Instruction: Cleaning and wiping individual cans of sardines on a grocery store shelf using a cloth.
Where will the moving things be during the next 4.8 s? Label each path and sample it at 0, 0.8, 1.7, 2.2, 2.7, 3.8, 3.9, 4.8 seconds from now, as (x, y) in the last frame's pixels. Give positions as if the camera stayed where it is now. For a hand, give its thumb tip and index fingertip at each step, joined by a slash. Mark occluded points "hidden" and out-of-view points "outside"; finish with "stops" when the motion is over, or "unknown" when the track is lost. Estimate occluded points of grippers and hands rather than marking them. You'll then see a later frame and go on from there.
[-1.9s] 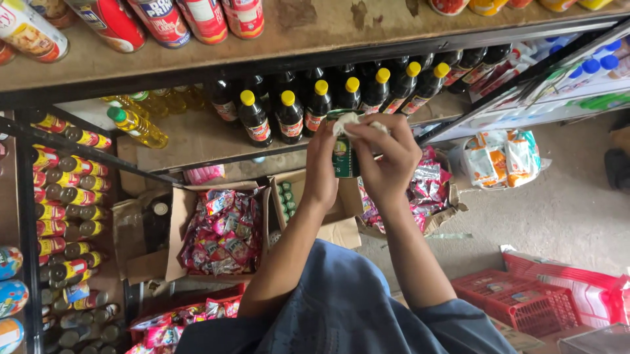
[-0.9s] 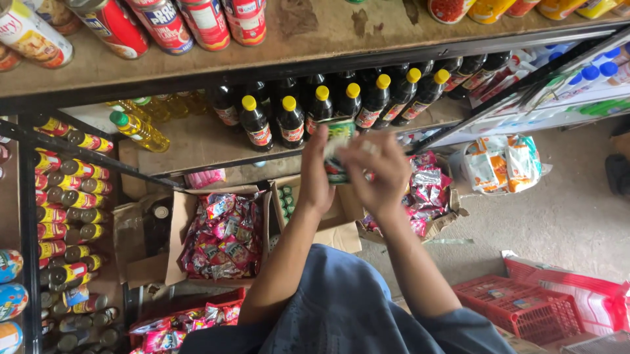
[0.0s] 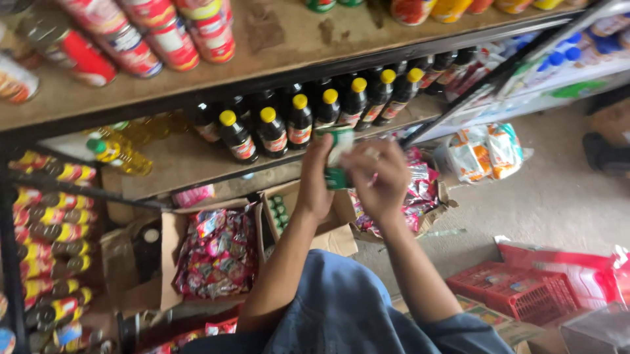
green sardine can: (339, 158) (427, 185) (326, 153) (297, 145) (308, 145) (315, 152) (300, 145) (302, 147)
small white cloth: (349, 150) (452, 179) (333, 161) (304, 168) (308, 157) (323, 131) (314, 170) (311, 164)
left hand: (332, 132)/(341, 124) (430, 164)/(443, 164) (315, 136)/(324, 124) (282, 131)/(287, 121) (300, 133)/(298, 118) (301, 133)/(314, 127) (286, 128)/(295, 121) (290, 133)/(297, 124)
right hand: (346, 162)/(345, 159) (446, 180)/(444, 175) (329, 164)/(328, 158) (301, 173)/(301, 168) (304, 162)/(304, 157) (314, 141)/(316, 135) (305, 173)/(307, 167) (302, 168)/(306, 162)

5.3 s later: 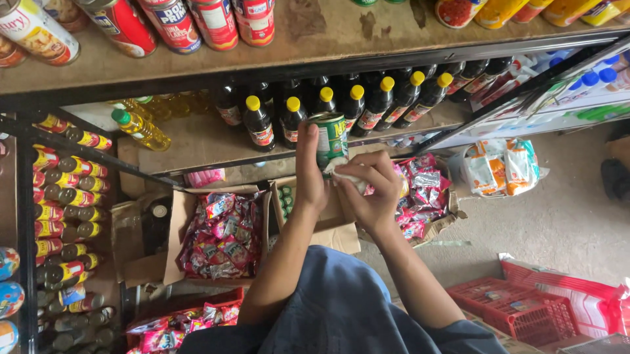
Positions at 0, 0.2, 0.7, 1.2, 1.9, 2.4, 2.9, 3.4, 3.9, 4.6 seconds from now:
green sardine can: (332, 144) (348, 154) (350, 158) (351, 157) (339, 147) (340, 147) (341, 146) (337, 142) (336, 139) (356, 143)
small white cloth: (344, 172) (364, 135) (363, 132) (368, 137) (351, 162) (346, 163) (347, 167) (345, 171) (344, 168) (379, 116)
left hand: (317, 129)/(321, 113) (344, 133)/(346, 116) (342, 135)/(354, 116) (351, 137)/(357, 123) (326, 132)/(332, 118) (328, 126)/(318, 118) (324, 129)/(330, 124) (324, 123)/(332, 119) (323, 120)/(327, 125) (356, 119)/(361, 105)
right hand: (333, 174)/(338, 168) (354, 138)/(360, 132) (351, 134)/(357, 128) (358, 140)/(363, 137) (340, 166)/(347, 160) (333, 164)/(338, 159) (334, 169)/(337, 163) (332, 172)/(335, 168) (332, 170)/(336, 164) (362, 116)/(371, 111)

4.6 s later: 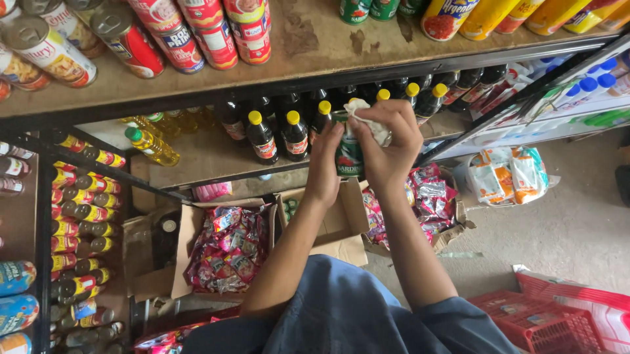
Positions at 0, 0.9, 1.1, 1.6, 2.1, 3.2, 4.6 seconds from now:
green sardine can: (348, 146) (356, 127) (346, 124) (352, 139) (360, 138) (359, 148) (516, 226)
small white cloth: (366, 118) (373, 119) (357, 154) (372, 143) (375, 135) (378, 133) (556, 231)
left hand: (346, 122)/(352, 110) (353, 109)/(363, 100) (331, 109)/(347, 101) (345, 113)/(353, 103) (350, 114)/(361, 113) (374, 164)/(376, 123) (514, 249)/(551, 219)
right hand: (350, 118)/(358, 113) (357, 123)/(366, 113) (341, 152)/(348, 149) (357, 145)/(366, 142) (362, 134)/(370, 131) (372, 130)/(363, 129) (556, 226)/(561, 222)

